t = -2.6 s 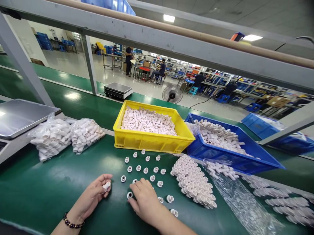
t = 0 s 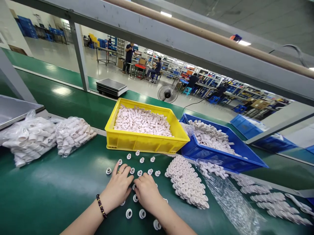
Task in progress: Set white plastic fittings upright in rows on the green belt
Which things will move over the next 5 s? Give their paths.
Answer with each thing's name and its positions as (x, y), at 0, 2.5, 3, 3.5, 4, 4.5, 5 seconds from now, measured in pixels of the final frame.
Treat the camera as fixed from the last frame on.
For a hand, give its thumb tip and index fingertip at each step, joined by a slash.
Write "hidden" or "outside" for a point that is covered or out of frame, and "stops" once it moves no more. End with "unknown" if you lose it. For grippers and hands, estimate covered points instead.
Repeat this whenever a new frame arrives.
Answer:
handful of white fittings: hidden hidden (123, 168) (121, 181) (119, 186) (117, 182) (116, 180)
white plastic fitting: hidden hidden hidden hidden (134, 161) (154, 150) (148, 162)
right hand: (137, 187)/(136, 188) (145, 124)/(144, 122) (125, 172)/(121, 166) (129, 177)/(120, 171) (130, 175)/(125, 167) (153, 152)/(153, 142) (151, 162)/(150, 160)

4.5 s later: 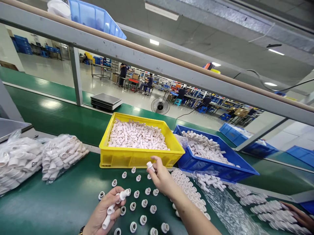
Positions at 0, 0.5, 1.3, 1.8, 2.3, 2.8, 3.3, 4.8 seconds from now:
handful of white fittings: (111, 209) (109, 206) (111, 208) (108, 202) (113, 212) (111, 212) (112, 214) (119, 218)
white plastic fitting: (150, 166) (144, 179) hidden hidden hidden (145, 180) stops
white plastic fitting: (125, 194) (121, 191) (125, 191) (130, 179) (133, 178) (138, 177) stops
white plastic fitting: hidden hidden hidden (113, 186) (121, 191) (156, 174) (149, 175) (149, 176)
left hand: (121, 194)/(122, 192) (120, 191)/(119, 189) (121, 190)/(122, 190) (116, 186)/(116, 181) (120, 186)/(123, 195) (117, 185)/(123, 193) (117, 186)/(124, 195) (124, 210)/(131, 197)
right hand: (149, 169)/(148, 158) (147, 179)/(146, 177) (129, 188)/(128, 187) (132, 178)/(131, 179) (121, 198)/(120, 192) (160, 173)/(157, 174) (152, 179)/(150, 177) (166, 210)/(162, 201)

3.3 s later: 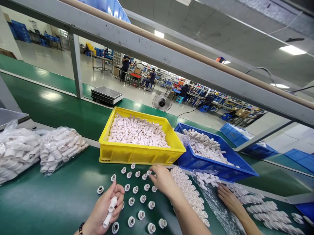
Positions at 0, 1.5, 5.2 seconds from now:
handful of white fittings: (110, 210) (118, 215) hidden
left hand: (117, 182)/(123, 192) (123, 206)/(130, 194) unknown
right hand: (151, 176)/(150, 174) (165, 207)/(161, 198) (150, 139)/(149, 137)

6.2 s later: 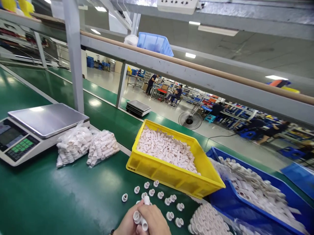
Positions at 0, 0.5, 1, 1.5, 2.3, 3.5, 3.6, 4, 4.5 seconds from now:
handful of white fittings: (141, 217) (144, 231) (140, 220) outside outside hidden hidden (109, 169) (112, 173)
white plastic fitting: hidden (164, 225) outside outside outside hidden hidden hidden hidden
white plastic fitting: hidden (133, 199) (133, 199) (133, 199) (133, 199) (126, 186) stops
white plastic fitting: hidden hidden hidden outside outside (133, 201) (132, 201) (131, 193) (128, 197)
left hand: (143, 192)/(143, 204) (149, 211)/(155, 219) (146, 206)/(150, 213) (153, 228)/(159, 228) outside (126, 189)/(129, 185) (125, 188)/(129, 180) (111, 160)/(114, 163) (118, 166)/(119, 167)

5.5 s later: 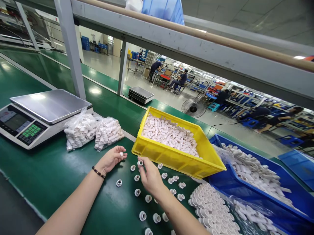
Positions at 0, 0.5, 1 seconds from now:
white plastic fitting: (141, 163) (129, 186) (130, 186)
white plastic fitting: (121, 154) (127, 161) (126, 168)
left hand: (126, 156)/(125, 150) (129, 163)/(128, 162) (123, 170)/(129, 169)
right hand: (141, 166)/(137, 161) (129, 186)/(131, 186) (136, 181)/(136, 172)

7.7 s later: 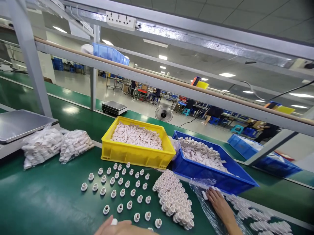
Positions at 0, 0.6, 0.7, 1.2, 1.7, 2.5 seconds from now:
handful of white fittings: (114, 223) outside outside outside outside outside
white plastic fitting: hidden outside (133, 231) (161, 211) (161, 217) (158, 215)
right hand: (209, 200)/(207, 195) outside outside (161, 215)/(159, 208) (163, 220)/(159, 216) outside

